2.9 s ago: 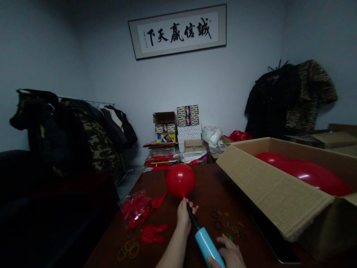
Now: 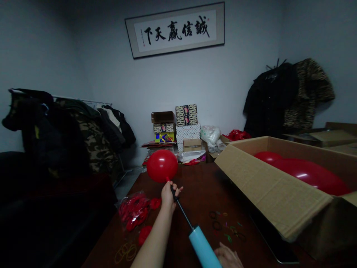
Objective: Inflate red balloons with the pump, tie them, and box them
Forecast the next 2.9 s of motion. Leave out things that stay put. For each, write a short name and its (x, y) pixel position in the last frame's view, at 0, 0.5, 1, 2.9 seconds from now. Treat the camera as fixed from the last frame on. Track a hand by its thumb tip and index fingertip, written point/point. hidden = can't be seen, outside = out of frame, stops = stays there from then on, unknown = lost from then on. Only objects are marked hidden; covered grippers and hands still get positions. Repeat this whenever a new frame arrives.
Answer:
inflated red balloon: (162, 166) (162, 171) (171, 169) (166, 175)
left hand: (170, 180)/(172, 185) (168, 181)/(170, 186) (179, 186)/(181, 191) (176, 192)/(178, 198)

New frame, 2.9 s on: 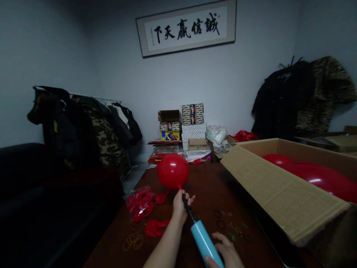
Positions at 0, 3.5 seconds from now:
inflated red balloon: (173, 171) (170, 179)
right hand: (206, 253)/(210, 253) (212, 261)/(217, 261)

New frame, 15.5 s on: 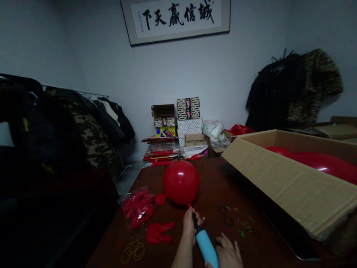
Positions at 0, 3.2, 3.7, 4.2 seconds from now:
light blue hand pump: (206, 247) (216, 263) (207, 246) (211, 247)

